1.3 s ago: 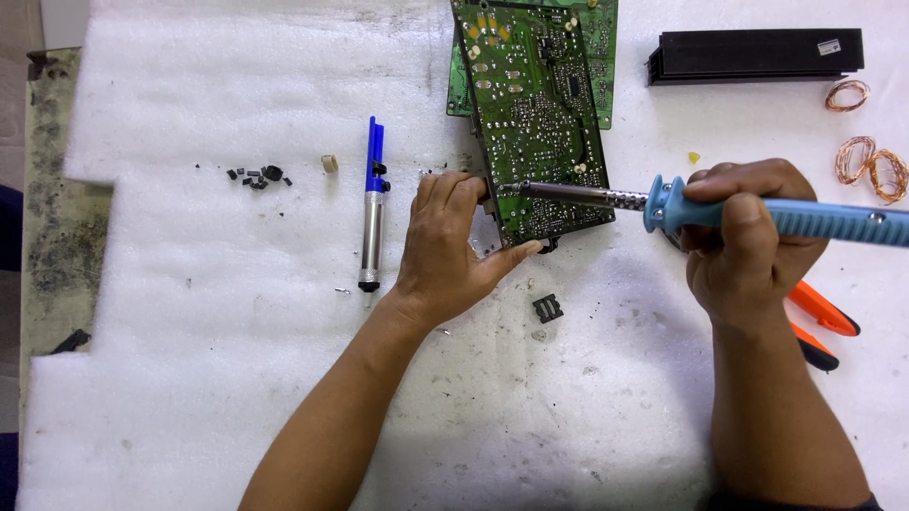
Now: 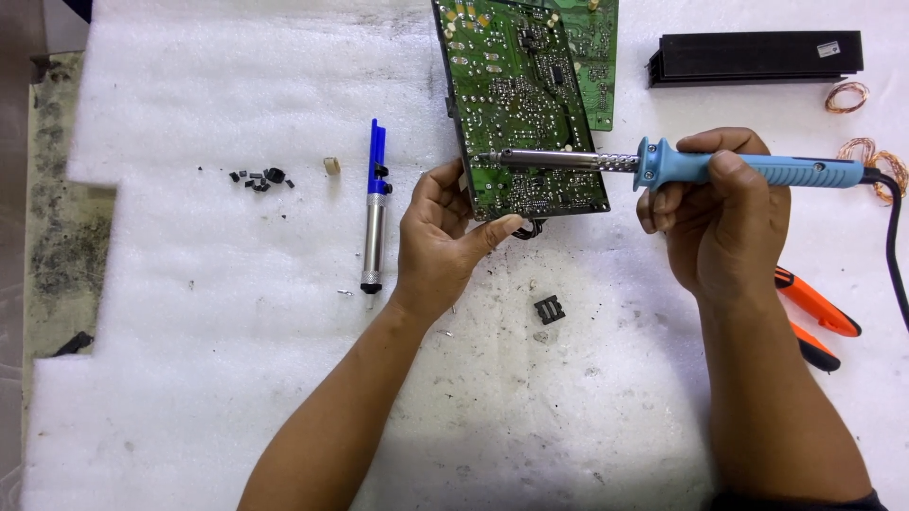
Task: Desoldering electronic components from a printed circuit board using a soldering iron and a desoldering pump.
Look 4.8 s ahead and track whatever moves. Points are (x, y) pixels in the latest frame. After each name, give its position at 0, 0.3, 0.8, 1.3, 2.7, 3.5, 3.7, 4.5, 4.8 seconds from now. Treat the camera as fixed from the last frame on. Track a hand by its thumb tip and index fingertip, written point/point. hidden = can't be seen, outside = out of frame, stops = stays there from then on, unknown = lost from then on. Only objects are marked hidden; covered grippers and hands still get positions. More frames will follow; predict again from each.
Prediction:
green circuit board with black edges: (520, 108) (521, 111) (517, 114) (517, 116) (512, 120) (513, 119) (511, 119) (530, 111) (545, 110)
light blue soldering iron: (682, 166) (686, 163) (687, 169) (679, 174) (656, 194) (658, 221) (660, 221) (737, 152) (754, 144)
left hand: (514, 223)/(474, 161) (524, 231)/(486, 174) (519, 233)/(470, 182) (526, 233)/(472, 192) (531, 236)/(474, 188) (535, 238)/(475, 199) (535, 237)/(475, 199) (511, 234)/(480, 164) (507, 230)/(484, 153)
right hand: (714, 154)/(690, 151) (721, 151)/(695, 149) (723, 152)/(696, 155) (713, 157)/(686, 158) (671, 181)/(657, 175) (669, 217)/(665, 204) (671, 217)/(664, 204) (803, 111)/(768, 143) (841, 101)/(793, 132)

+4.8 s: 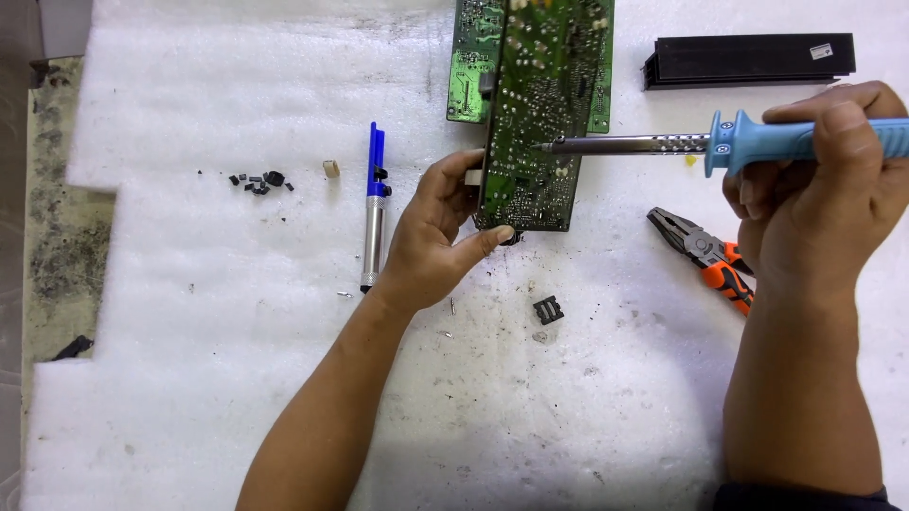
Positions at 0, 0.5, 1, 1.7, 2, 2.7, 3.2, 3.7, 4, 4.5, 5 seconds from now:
light blue soldering iron: (750, 143) (728, 118) (711, 133) (710, 136) (713, 135) (714, 135) (698, 130) (694, 130) (708, 137) stops
left hand: (507, 230)/(483, 154) (493, 210)/(468, 142) (502, 218)/(470, 144) (510, 224)/(470, 169) (520, 229)/(474, 175) stops
right hand: (834, 100)/(788, 131) (803, 70)/(740, 111) (773, 93)/(718, 126) (768, 95)/(713, 130) (771, 95)/(718, 128) (772, 93)/(722, 129) (730, 87)/(729, 129) (724, 87)/(722, 135) (752, 92)/(723, 133) (753, 93)/(717, 132) (741, 102)/(725, 129)

